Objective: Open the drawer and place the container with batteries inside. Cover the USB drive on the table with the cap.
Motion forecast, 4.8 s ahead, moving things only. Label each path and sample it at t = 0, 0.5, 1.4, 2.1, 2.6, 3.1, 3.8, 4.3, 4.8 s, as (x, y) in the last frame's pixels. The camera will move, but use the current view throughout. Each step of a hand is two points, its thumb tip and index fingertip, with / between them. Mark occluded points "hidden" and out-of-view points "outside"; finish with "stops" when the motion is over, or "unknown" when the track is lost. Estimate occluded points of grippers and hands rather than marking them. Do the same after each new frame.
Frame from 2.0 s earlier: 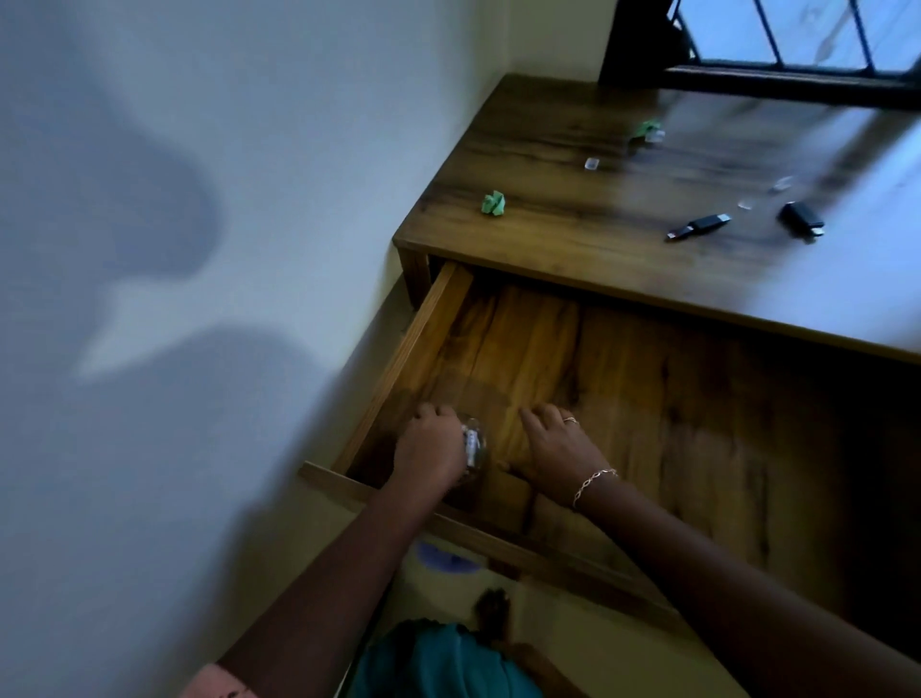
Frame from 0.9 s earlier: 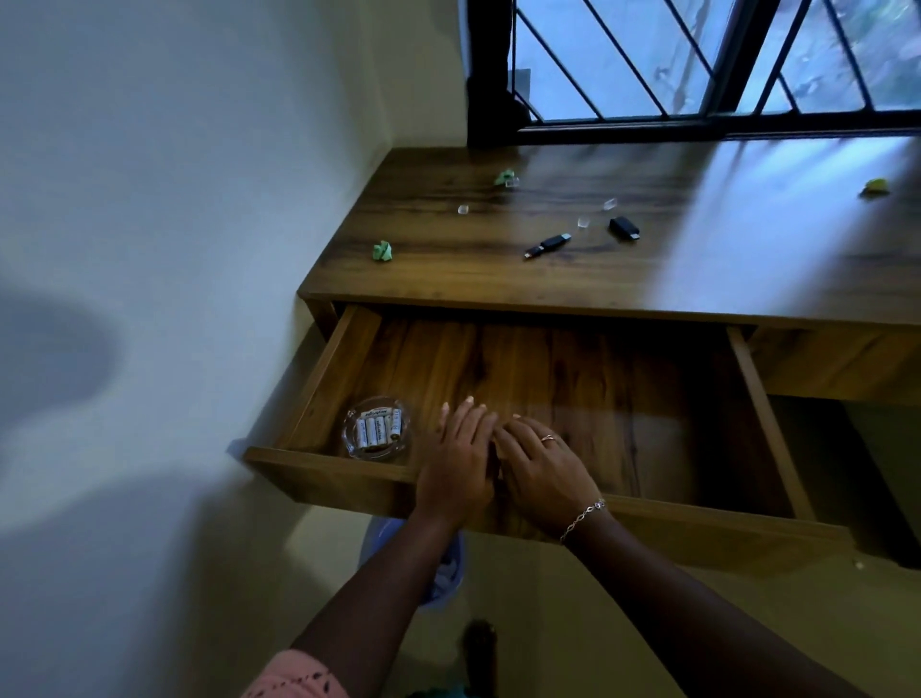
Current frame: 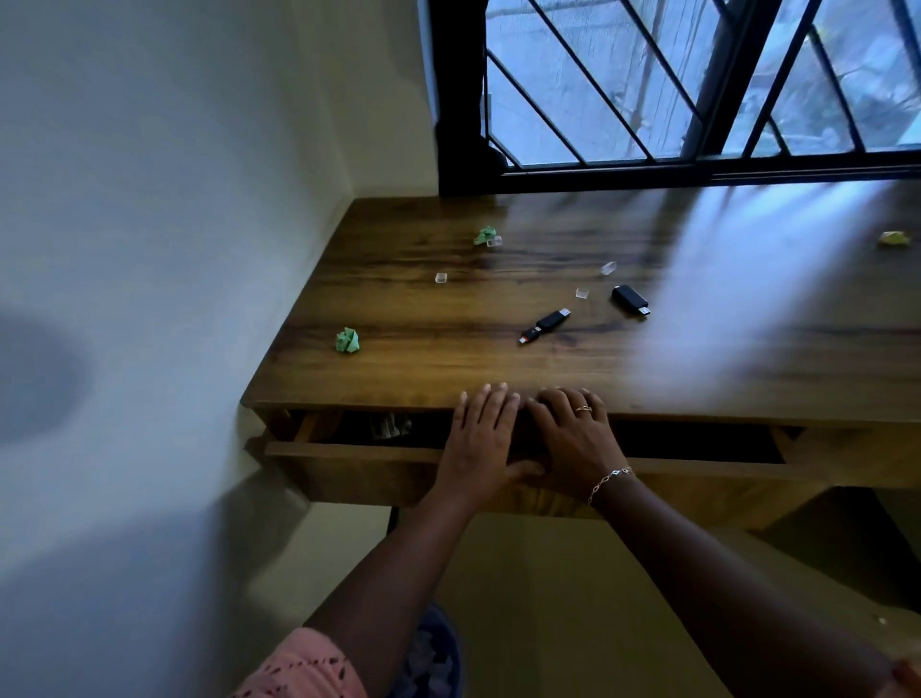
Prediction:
wooden desk drawer: (540, 468) (532, 443) (520, 437) hidden hidden hidden hidden hidden hidden
wide black USB drive: (630, 301) (630, 301) (630, 301) (629, 297) (635, 291) (635, 277) (646, 273) (629, 280) (638, 289)
clear plastic USB cap: (609, 268) (609, 268) (609, 268) (609, 268) (609, 268) (609, 268) (604, 266) (603, 276) (610, 290)
left hand: (537, 453)/(512, 383) (512, 428)/(517, 403) (549, 402)/(521, 395) (570, 289)/(553, 284) (589, 281)/(574, 270) (577, 262)/(578, 248) (602, 268)/(608, 255) (601, 278)/(605, 262) (609, 295)/(614, 278)
right hand: (522, 490)/(534, 408) (521, 411)/(539, 393) (564, 429)/(556, 405) (623, 300)/(633, 286) (628, 293)/(631, 279) (624, 286)/(626, 269) (629, 283)/(635, 264) (617, 289)/(617, 268) (625, 301)/(623, 275)

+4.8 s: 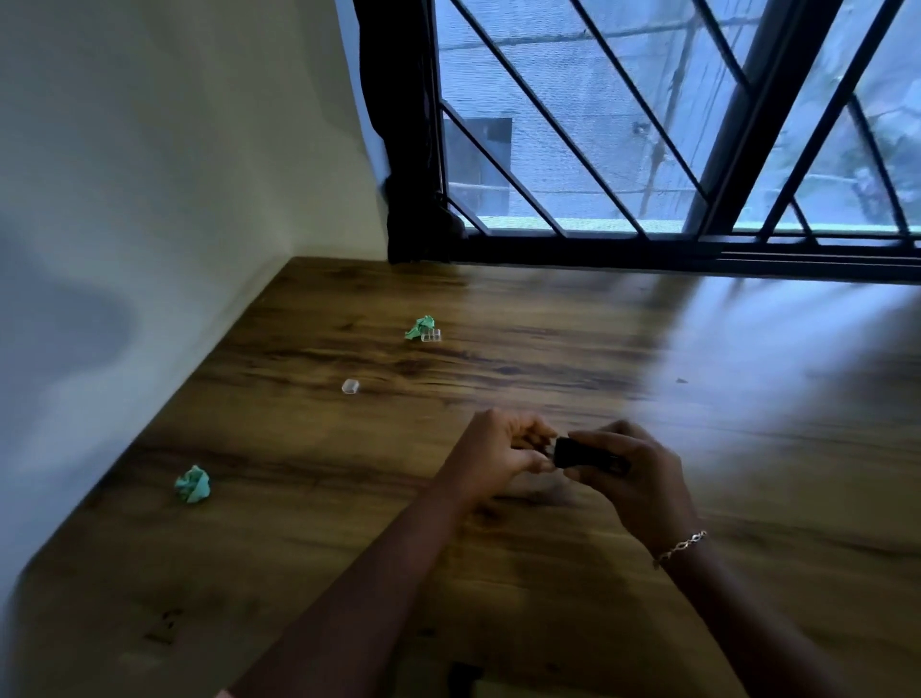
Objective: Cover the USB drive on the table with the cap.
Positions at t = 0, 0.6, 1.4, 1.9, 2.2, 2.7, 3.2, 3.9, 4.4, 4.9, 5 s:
wide black USB drive: (587, 455) (517, 429) (398, 389) (398, 387) (414, 391) (434, 409) (440, 418) (438, 427) stops
slim black USB drive: (471, 477) (471, 477) (471, 477) (471, 477) (471, 477) (471, 477) (471, 477) (471, 475) (455, 428) (464, 417) (468, 417)
clear plastic USB cap: (550, 449) (485, 432) hidden hidden hidden hidden hidden hidden hidden hidden hidden
clear plastic USB cap: (432, 334) (432, 334) (442, 336) (450, 337) (448, 371) (463, 397) (463, 412) stops
small clear plastic USB cap: (520, 434) (520, 434) (520, 434) (520, 434) (520, 434) (520, 434) (520, 434) (531, 425) (532, 438) (503, 428) (501, 426)
left hand: (546, 461)/(556, 434) (497, 446)/(498, 418) (388, 399)/(384, 386) (391, 400)/(384, 385) (405, 405)/(398, 388) (422, 422)/(420, 403) (426, 422)/(420, 407) (478, 470)/(461, 443) (453, 425)/(457, 406) (467, 426)/(470, 402) (471, 427)/(474, 404)
right hand: (567, 472)/(568, 432) (515, 447)/(506, 407) (423, 336)/(429, 332) (440, 353)/(435, 346) (453, 375)/(445, 366) (464, 401)/(456, 389) (530, 423)/(522, 414) (533, 427)/(525, 420) (539, 445)/(543, 433) (502, 446)/(503, 427) (504, 449)/(503, 428)

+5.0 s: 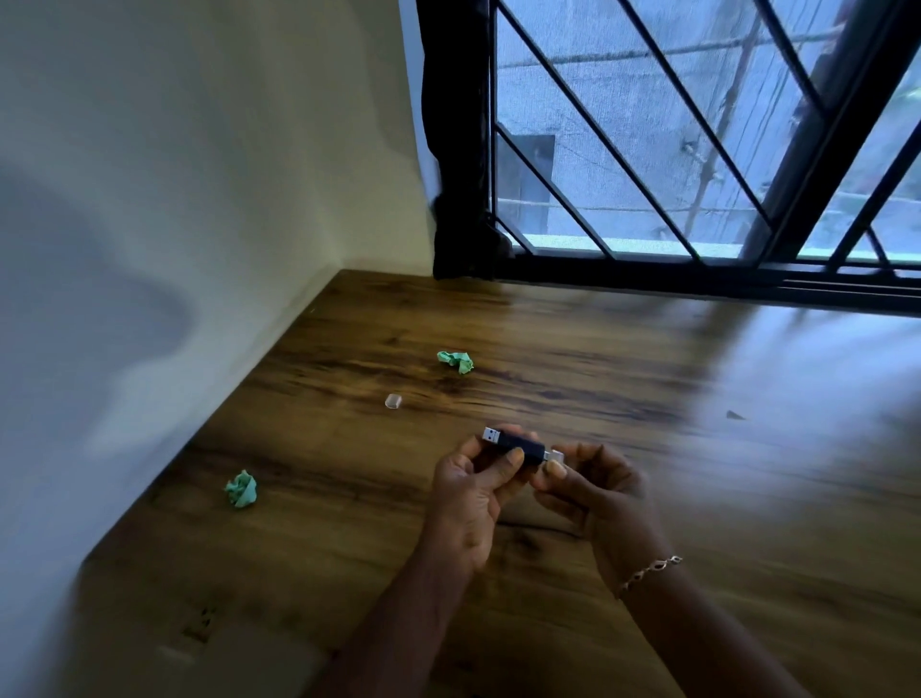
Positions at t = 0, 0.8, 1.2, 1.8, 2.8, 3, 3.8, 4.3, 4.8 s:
slim black USB drive: (515, 445) (523, 437) (462, 424) (362, 439) (422, 439) (441, 443) (519, 492) (459, 534) (400, 542)
small black and red USB adapter: (474, 527) (474, 527) (474, 527) (474, 527) (474, 527) (474, 527) (468, 519) (405, 518) (355, 519)
clear plastic USB cap: hidden hidden hidden hidden (457, 456) (457, 456) (457, 456) (457, 456) (456, 489)
clear plastic USB cap: (505, 437) (505, 437) (505, 437) (505, 437) (505, 437) (505, 437) (505, 437) (505, 437) (494, 461)
small clear plastic USB cap: (554, 459) (556, 450) (491, 431) hidden hidden hidden hidden (465, 564) (399, 570)
small clear plastic USB cap: (393, 402) (393, 402) (393, 402) hidden (446, 424) (463, 434) (499, 478) (454, 508) (402, 514)
left hand: (518, 454)/(523, 431) (531, 448)/(535, 428) (467, 426)/(470, 410) (373, 441)/(359, 429) (419, 439)/(416, 410) (437, 444)/(438, 415) (484, 503)/(473, 478) (418, 504)/(401, 484) (361, 513)/(356, 495)
right hand: (558, 484)/(552, 458) (550, 464)/(553, 450) (492, 431)/(507, 407) (392, 405)/(372, 402) (453, 425)/(439, 410) (464, 438)/(449, 419) (527, 498)/(528, 472) (449, 543)/(440, 495) (455, 465)/(456, 445)

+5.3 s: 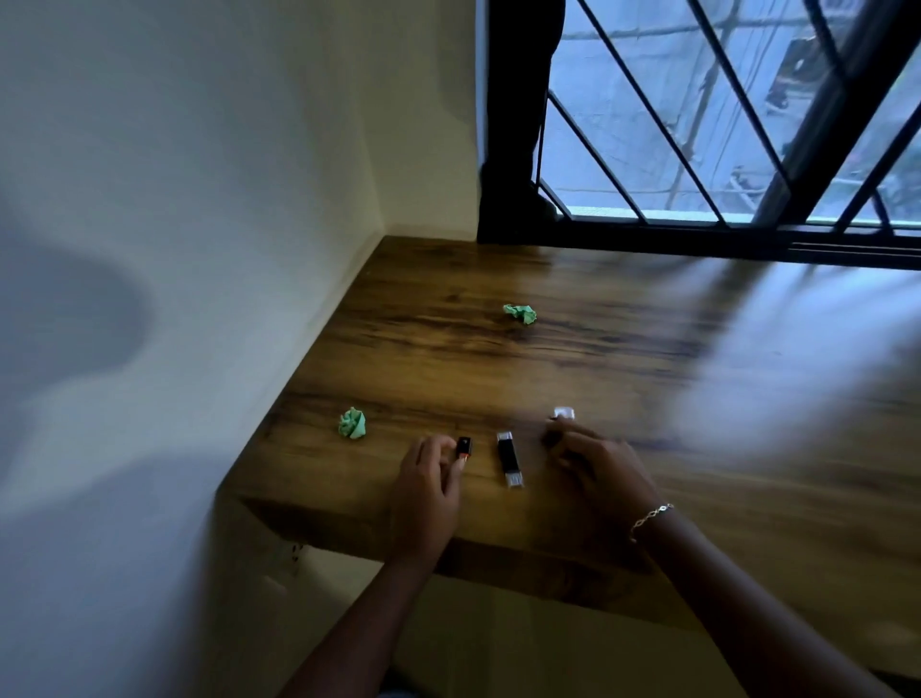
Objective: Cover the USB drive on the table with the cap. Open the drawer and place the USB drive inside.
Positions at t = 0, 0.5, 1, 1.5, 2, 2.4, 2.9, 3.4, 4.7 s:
wooden desk drawer: hidden hidden (531, 570) (540, 575) (572, 615) (577, 651) outside outside (564, 676)
clear plastic USB cap: (558, 441) (565, 473) stops
left hand: (458, 458)/(454, 441) (479, 423)/(493, 439) (448, 577)/(474, 590) (381, 551)/(425, 545) (351, 629)/(411, 602) outside outside outside (501, 522)/(494, 462)
right hand: (562, 459)/(553, 457) (572, 492)/(564, 481) (546, 624)/(542, 618) (545, 619)/(554, 602) (612, 677)/(620, 664) outside outside outside (583, 507)/(569, 450)

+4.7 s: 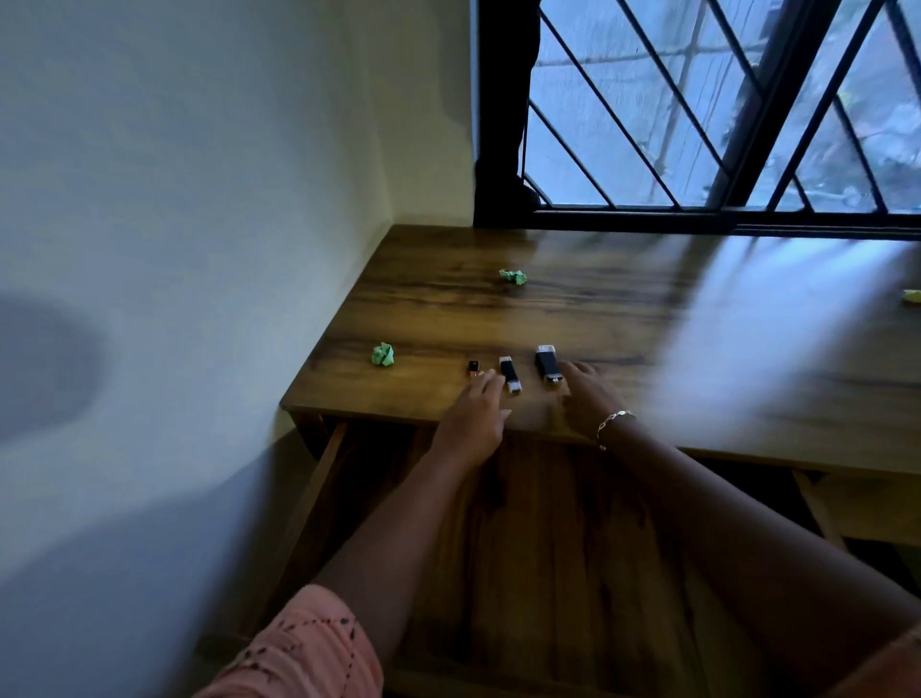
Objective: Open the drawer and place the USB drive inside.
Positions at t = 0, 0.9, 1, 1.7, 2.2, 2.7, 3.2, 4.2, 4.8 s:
wide black USB drive: (548, 366) (549, 360) (550, 359) (558, 364) (567, 368) stops
left hand: (506, 404)/(499, 366) (512, 366)/(507, 333) (516, 359)/(515, 330) (531, 355)/(545, 342) (538, 364)/(545, 348) (545, 374)/(551, 350) (537, 371)/(541, 349) (546, 378)/(551, 353) (548, 364)/(563, 340)
right hand: (567, 396)/(556, 360) (538, 382)/(554, 333) (544, 377)/(559, 335) (565, 383)/(557, 352) (571, 384)/(564, 356) (573, 384)/(569, 358) (576, 383)/(572, 355) (569, 386)/(566, 358) (555, 384)/(564, 365)

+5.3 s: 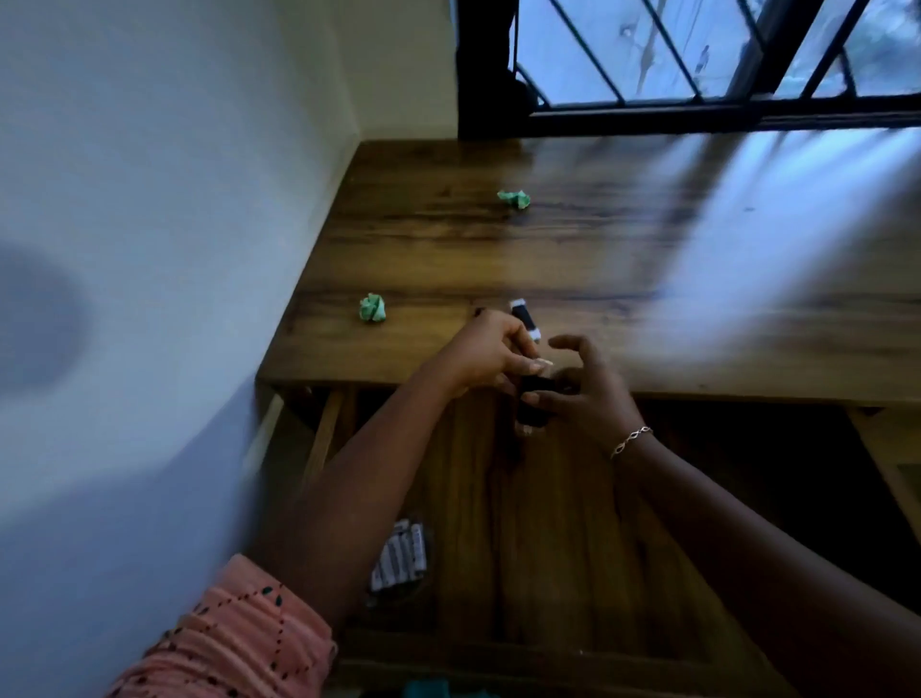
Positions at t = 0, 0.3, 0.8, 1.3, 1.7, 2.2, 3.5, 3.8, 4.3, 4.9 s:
wide black USB drive: (534, 400) (473, 537) (459, 573) (455, 588) (455, 588) (455, 588) (455, 588) (455, 588) (455, 588) hidden
slim black USB drive: (525, 319) (525, 319) (525, 319) (525, 319) (518, 313) (520, 329) (492, 594) (492, 594) (492, 594) hidden
small black and red USB adapter: (480, 316) (480, 316) (480, 316) (480, 316) (483, 319) (487, 324) (512, 505) (517, 522) (517, 583) (507, 593)
clear plastic USB cap: (527, 429) (468, 567) (460, 590) (452, 614) (452, 614) (452, 614) (452, 614) (452, 614) hidden hidden
clear plastic USB cap: (541, 367) (476, 505) (468, 528) (460, 552) (460, 552) (460, 552) hidden hidden hidden hidden
small clear plastic USB cap: (518, 304) (518, 304) (518, 304) (518, 304) (517, 304) (514, 324) hidden hidden hidden hidden
left hand: (533, 375)/(536, 365) (468, 497)/(475, 491) (461, 520)/(459, 525) (489, 358)/(487, 344) (484, 331)/(495, 302) (480, 332)/(487, 313) (506, 505)/(519, 480) (512, 525)/(523, 490) (497, 570)/(511, 521) (524, 551)/(514, 509)
right hand: (523, 408)/(538, 359) (477, 533)/(482, 498) (463, 554)/(456, 512) (518, 352)/(513, 339) (520, 318)/(527, 303) (519, 328)/(533, 322) (519, 508)/(513, 502) (519, 531)/(525, 529) (523, 562)/(516, 546) (545, 537)/(556, 529)

